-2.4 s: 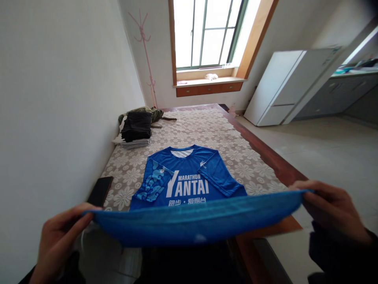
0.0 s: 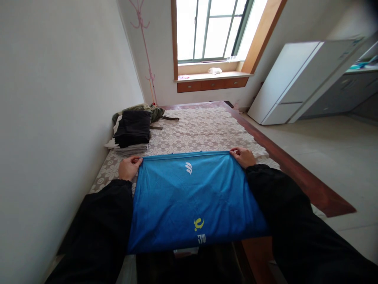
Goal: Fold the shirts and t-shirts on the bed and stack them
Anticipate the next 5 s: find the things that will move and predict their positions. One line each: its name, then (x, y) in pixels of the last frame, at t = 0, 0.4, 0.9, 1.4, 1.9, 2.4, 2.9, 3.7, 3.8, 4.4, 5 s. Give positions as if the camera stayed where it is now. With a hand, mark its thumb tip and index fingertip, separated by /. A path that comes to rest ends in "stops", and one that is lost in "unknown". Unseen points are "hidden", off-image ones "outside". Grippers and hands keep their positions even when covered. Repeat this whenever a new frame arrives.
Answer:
left hand: (142, 159)/(141, 160) (142, 159)/(140, 160) (142, 160)/(139, 161) (139, 166)/(135, 167) (123, 259)/(118, 258) (127, 259)/(122, 249) (128, 256)/(120, 257) (124, 256)/(117, 254) (124, 256)/(116, 254) (115, 265)/(113, 253) (114, 255)/(111, 246)
right hand: (231, 152)/(231, 152) (230, 152)/(234, 154) (231, 152)/(235, 155) (246, 163)/(248, 162) (276, 239)/(277, 234) (273, 240)/(276, 231) (276, 239)/(273, 236) (278, 236)/(280, 231) (278, 236)/(280, 230) (291, 240)/(288, 232) (293, 229)/(290, 222)

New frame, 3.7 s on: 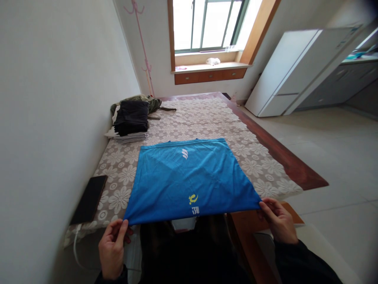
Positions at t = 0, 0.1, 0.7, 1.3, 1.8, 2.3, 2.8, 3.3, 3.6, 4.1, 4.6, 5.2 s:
blue marathon t-shirt: (189, 181) (189, 181) (190, 182) (190, 181) (191, 182) (187, 165) stops
left hand: (129, 222)/(122, 223) (129, 223)/(121, 223) (121, 227)/(119, 221) (120, 220)/(117, 215) (111, 217)/(112, 215) (139, 153)/(136, 156) (141, 151)/(140, 152) stops
right hand: (260, 204)/(262, 202) (259, 204)/(262, 201) (269, 206)/(268, 201) (272, 198)/(270, 193) (283, 193)/(279, 192) (234, 142)/(235, 146) (227, 144)/(228, 146) stops

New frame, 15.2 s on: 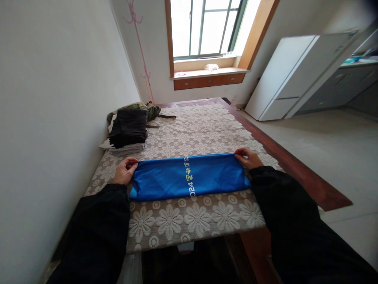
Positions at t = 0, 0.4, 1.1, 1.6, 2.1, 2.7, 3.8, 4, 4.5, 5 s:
blue marathon t-shirt: (188, 177) (189, 177) (189, 177) (189, 177) (189, 178) (189, 179) (190, 182) (191, 185) (192, 192) (191, 192)
left hand: (139, 164)/(137, 163) (139, 162)/(138, 162) (138, 165)/(138, 164) (135, 170)/(134, 169) (133, 195)/(131, 195) (133, 199)/(128, 204) (131, 203)/(127, 213) (130, 206)/(126, 217) (125, 205)/(122, 210) (141, 183)/(140, 179)
right hand: (233, 156)/(235, 155) (234, 155)/(238, 153) (234, 155)/(236, 155) (237, 158)/(237, 154) (254, 185)/(254, 187) (249, 183)/(252, 186) (255, 189)/(258, 192) (257, 191)/(260, 195) (256, 188)/(260, 190) (236, 169)/(233, 164)

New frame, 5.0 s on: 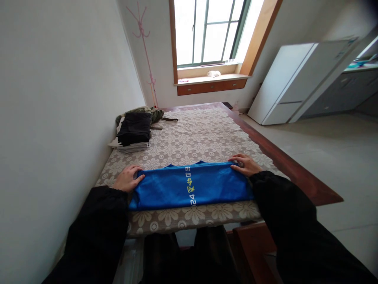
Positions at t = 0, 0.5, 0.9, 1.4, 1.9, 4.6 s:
left hand: (144, 176)/(143, 173) (143, 172)/(140, 173) (141, 171)/(135, 171) (142, 170)/(136, 169) (141, 170)/(139, 170) unknown
right hand: (231, 166)/(229, 162) (233, 163)/(234, 163) (233, 163)/(234, 162) (233, 161)/(235, 162) (232, 161)/(233, 162) (198, 198)/(194, 195)

